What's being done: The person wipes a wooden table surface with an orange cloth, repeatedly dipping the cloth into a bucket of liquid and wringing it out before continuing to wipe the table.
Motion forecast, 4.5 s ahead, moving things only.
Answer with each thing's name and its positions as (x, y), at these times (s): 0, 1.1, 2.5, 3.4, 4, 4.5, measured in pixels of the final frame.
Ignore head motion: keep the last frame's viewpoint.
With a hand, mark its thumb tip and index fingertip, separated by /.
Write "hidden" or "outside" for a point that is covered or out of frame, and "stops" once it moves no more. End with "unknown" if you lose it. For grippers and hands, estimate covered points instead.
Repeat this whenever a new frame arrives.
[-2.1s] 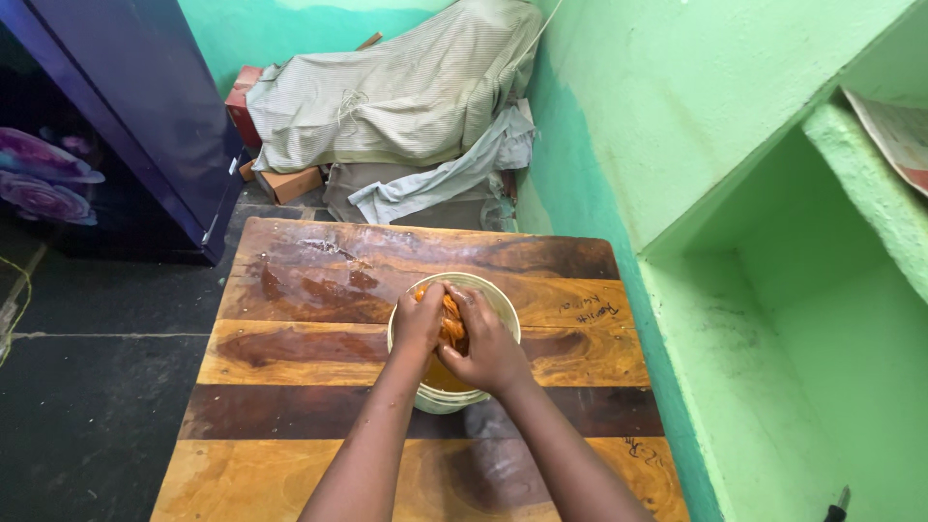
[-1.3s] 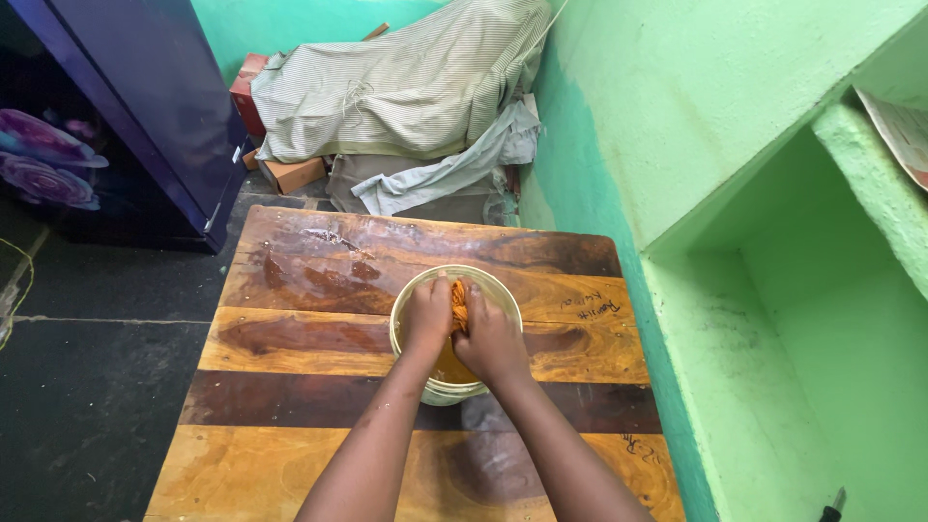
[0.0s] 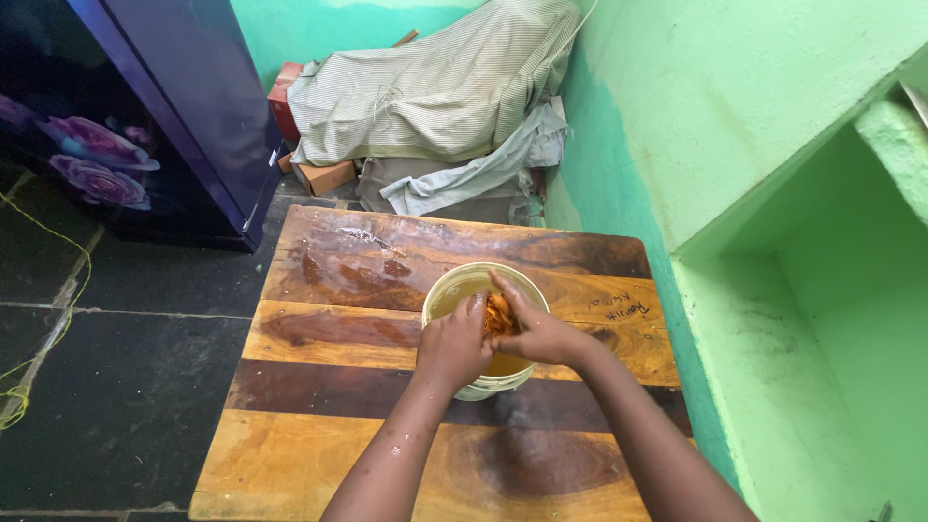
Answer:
left hand: (487, 337)/(481, 293) (493, 333)/(527, 290) (477, 325)/(487, 281) (480, 324)/(479, 316) (474, 336)/(478, 323) (488, 320)/(485, 304)
right hand: (498, 346)/(499, 271) (504, 353)/(492, 345) (484, 316)/(499, 296) (477, 348)/(477, 327) (492, 331)/(493, 312) (495, 327)/(501, 292)

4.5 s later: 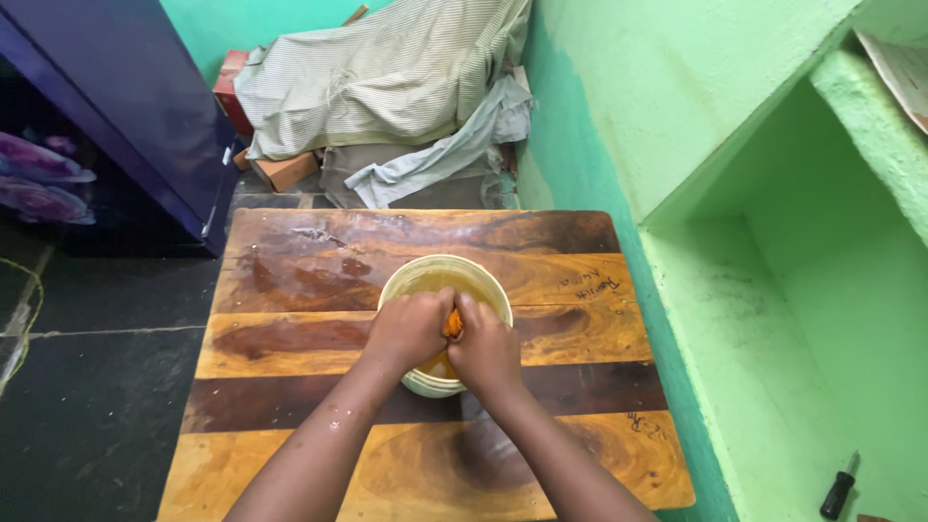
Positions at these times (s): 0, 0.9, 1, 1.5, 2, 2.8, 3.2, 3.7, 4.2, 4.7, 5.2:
orange cloth: (454, 323) (596, 247) (610, 236) (636, 212) (634, 190) (652, 205) (376, 373) (473, 301) (498, 300) (458, 368) (405, 336)
white plastic bucket with teal markings: (444, 328) (573, 258) (586, 248) (613, 231) (598, 225) stops
left hand: (448, 326)/(443, 310) (583, 242)/(584, 232) (596, 231)/(599, 220) (617, 208)/(622, 195) (599, 203)/(586, 180) (309, 295)/(278, 279) (311, 299)/(280, 282) (312, 298)/(283, 281) (306, 291)/(275, 274) stops
right hand: (457, 332)/(459, 294) (594, 255)/(600, 223) (609, 241)/(616, 210) (629, 216)/(639, 193) (625, 204)/(650, 182) (615, 224)/(643, 203) (373, 391)/(389, 368) (422, 312)/(424, 297) (504, 290)/(515, 285) (458, 375)/(483, 347) (392, 341)/(415, 318)

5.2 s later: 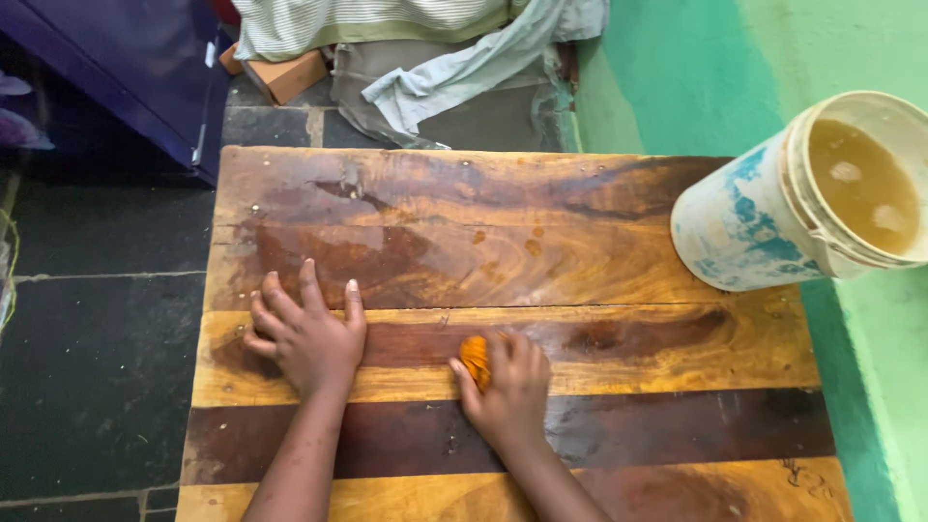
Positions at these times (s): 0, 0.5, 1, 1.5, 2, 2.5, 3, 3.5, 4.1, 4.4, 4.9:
orange cloth: (478, 362) (614, 286) (376, 215) (554, 146) (324, 238) (423, 230) (338, 281) (420, 314) (280, 269) (283, 364) (268, 167)
left hand: (347, 291)/(302, 266) (349, 288)/(304, 263) (345, 297)/(311, 268) (342, 293)/(308, 266) (340, 293)/(293, 270) (343, 286)/(288, 268) (354, 288)/(280, 257) (441, 357)/(432, 331) (309, 286)/(287, 294) (277, 347)/(266, 357) (274, 147)/(232, 146)
right hand: (461, 368)/(491, 337) (604, 284)/(646, 250) (360, 240)/(360, 207) (534, 150)/(558, 133) (336, 249)/(315, 216) (408, 257)/(421, 229) (553, 276)/(591, 252) stops

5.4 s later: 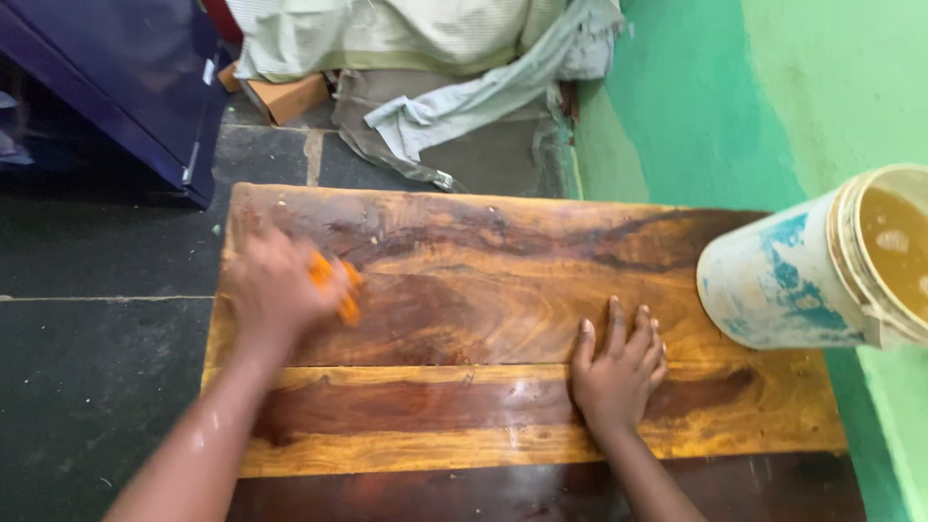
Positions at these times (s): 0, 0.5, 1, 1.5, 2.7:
orange cloth: (331, 284) (476, 240) (255, 253) (265, 263) (550, 315)
left hand: (337, 270)/(301, 265) (534, 245)/(523, 231) (259, 231)/(229, 237) (255, 244)/(239, 245) (304, 452)/(262, 404)
right hand: (584, 327)/(617, 299) (588, 322)/(620, 295) (595, 327)/(628, 300) (590, 328)/(624, 299) (606, 317)/(625, 292)

